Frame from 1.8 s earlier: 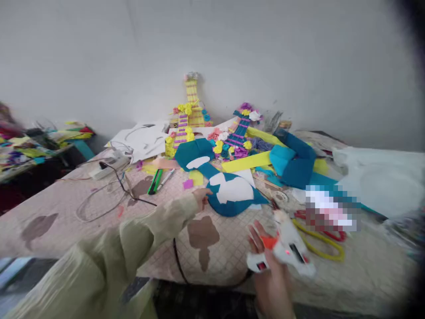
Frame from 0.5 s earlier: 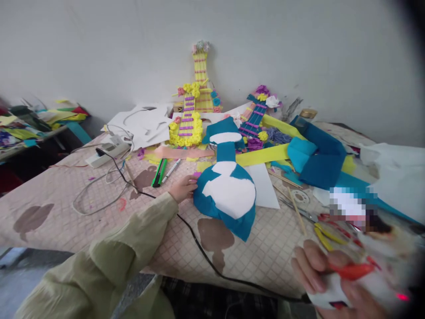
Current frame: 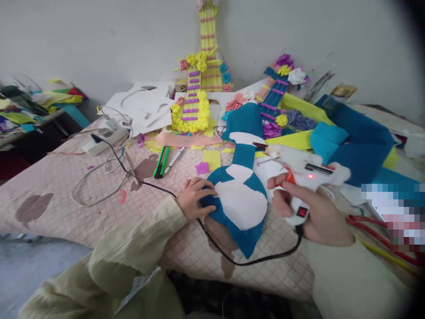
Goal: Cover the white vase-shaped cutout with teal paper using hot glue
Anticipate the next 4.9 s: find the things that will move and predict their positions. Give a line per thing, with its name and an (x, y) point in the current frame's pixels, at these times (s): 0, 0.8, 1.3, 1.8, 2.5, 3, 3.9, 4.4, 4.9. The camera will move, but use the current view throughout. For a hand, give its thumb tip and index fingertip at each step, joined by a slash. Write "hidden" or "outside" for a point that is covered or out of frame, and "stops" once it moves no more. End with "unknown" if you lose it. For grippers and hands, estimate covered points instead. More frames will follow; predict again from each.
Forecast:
white hot glue gun: (305, 174) (266, 185) (262, 187) (258, 193) (256, 197) (255, 196) (256, 197) (257, 197) (272, 187)
left hand: (215, 207)/(218, 197) (212, 200)/(214, 198) (213, 204)/(215, 202) (212, 205)/(213, 205) (211, 205)/(211, 205) (212, 205)/(211, 205) (212, 205)/(211, 206) (212, 203)/(212, 203) (214, 198)/(216, 197)
right hand: (281, 183)/(276, 185) (256, 195)/(256, 207) (254, 198)/(255, 210) (251, 202)/(257, 220) (250, 207)/(259, 224) (249, 204)/(262, 219) (250, 207)/(264, 221) (252, 207)/(266, 221) (265, 200)/(275, 217)

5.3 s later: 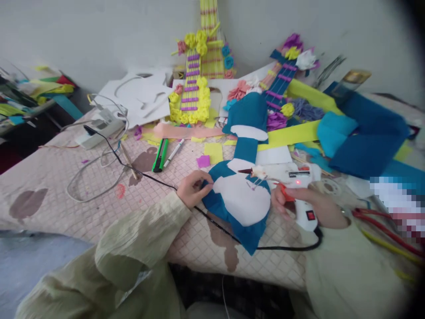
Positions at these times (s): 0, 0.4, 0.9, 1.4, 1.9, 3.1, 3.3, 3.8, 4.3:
white hot glue gun: (296, 181) (306, 272) (161, 204) (163, 185) (166, 185) (207, 190) (211, 189) (216, 184) (216, 183)
wooden stick: (322, 193) (322, 193) (327, 195) (245, 220) (209, 209) (220, 213) (223, 212) (229, 207) (229, 205)
left hand: (212, 185)/(212, 184) outside/(279, 291) (174, 235)/(176, 227) (175, 207)/(175, 203) (176, 206)/(179, 204) (204, 217)/(206, 205) (207, 215)/(209, 206) (211, 209)/(214, 194) (213, 205)/(217, 192)
right hand: (285, 191)/(284, 207) (288, 309)/(255, 261) (321, 208)/(327, 203) (260, 229)/(249, 222) (225, 227)/(218, 223) (227, 223)/(222, 212) (226, 223)/(219, 211) (227, 222)/(219, 209) (231, 217)/(223, 203)

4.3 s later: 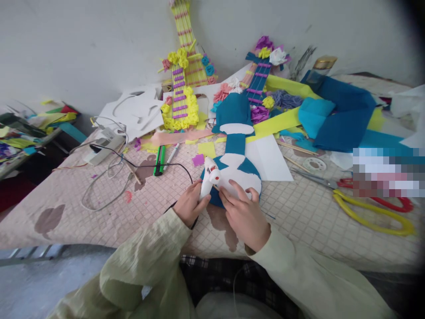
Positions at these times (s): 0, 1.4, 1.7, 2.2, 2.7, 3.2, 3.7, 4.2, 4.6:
white hot glue gun: (211, 176) (173, 187) (176, 193) (258, 222) (301, 201) (347, 191) (282, 131) (316, 126) (315, 126)
white vase cutout with teal paper: (233, 170) (233, 170) (233, 170) (233, 170) (234, 169) (226, 150) (224, 143) stops
wooden stick: (222, 191) (228, 182) (283, 170) (309, 193) stops
left hand: (209, 196)/(213, 185) (181, 211)/(187, 190) (183, 215)/(189, 198) (243, 256)/(241, 245) (204, 182)/(205, 175) (206, 175)/(200, 170) (210, 157)/(214, 165) (217, 170)/(217, 170) (222, 168)/(216, 168)
right hand: (226, 203)/(218, 192) (237, 189)/(238, 194) (292, 183)/(292, 187) (229, 247)/(230, 216) (277, 203)/(270, 191) (313, 194)/(293, 182) (271, 142)/(258, 142) (301, 139)/(281, 139) (301, 138)/(281, 139)

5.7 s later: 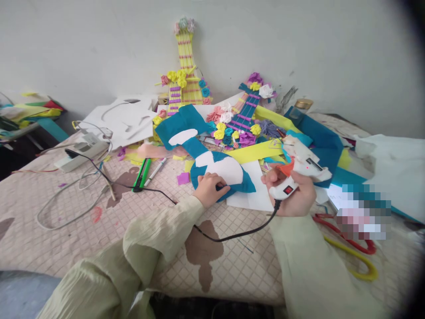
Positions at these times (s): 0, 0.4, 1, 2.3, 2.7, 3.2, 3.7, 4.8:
white hot glue gun: (302, 161) (295, 161) (287, 178) (263, 191) (263, 192) (265, 191) (265, 191) (274, 182)
left hand: (229, 188)/(225, 189) (227, 189)/(224, 188) (223, 199)/(226, 190) (223, 196)/(223, 198) (224, 196)/(224, 198) (223, 196)/(223, 198) (223, 196)/(223, 198) (215, 192)/(210, 194)
right hand: (293, 173)/(278, 168) (288, 170)/(273, 169) (273, 187)/(273, 194) (257, 204)/(273, 208) (255, 202)/(272, 212) (259, 202)/(275, 213) (258, 203)/(273, 213) (265, 195)/(267, 205)

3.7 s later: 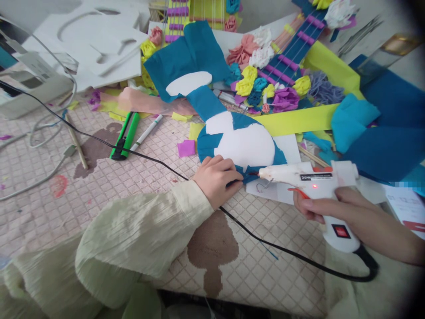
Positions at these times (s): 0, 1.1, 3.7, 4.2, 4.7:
white hot glue gun: (311, 182) (373, 177) hidden hidden hidden
wooden stick: (348, 231) (348, 231) (240, 174) (244, 172) (240, 167)
left hand: (243, 181)/(241, 181) (234, 173)/(227, 176) unknown
right hand: (299, 198)/(312, 211) (347, 199)/(333, 212) (244, 194)/(239, 177) (246, 194)/(238, 176) (246, 188)/(235, 161)

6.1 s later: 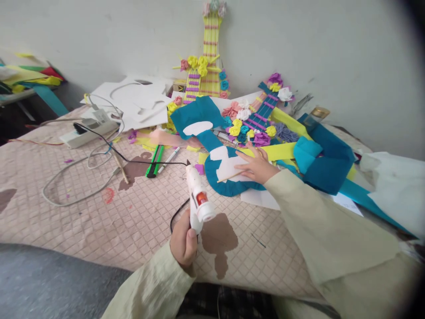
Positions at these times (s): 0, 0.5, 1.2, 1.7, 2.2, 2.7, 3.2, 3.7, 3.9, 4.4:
white hot glue gun: (199, 196) (194, 197) (168, 187) (140, 183) (130, 178) (116, 181) (115, 173) (114, 174) (113, 175) (105, 176)
white vase cutout with teal paper: (227, 163) (242, 171) stops
wooden stick: (232, 176) (288, 165) (302, 234) (292, 238) (292, 233) stops
left hand: (193, 231)/(203, 213) (191, 232)/(197, 208) (159, 214)/(160, 209) (140, 202)/(144, 198) (130, 204)/(118, 206) (103, 206)/(95, 209) (118, 192)/(108, 197) (116, 199)/(105, 204) (120, 200)/(107, 204) (111, 201)/(98, 210)
right hand: (239, 172)/(234, 169) (278, 162)/(276, 163) (291, 226)/(286, 223) (285, 215)/(278, 212) (277, 188)/(271, 180) (266, 185)/(264, 185) (272, 187)/(268, 186) (267, 188)/(264, 187) stops

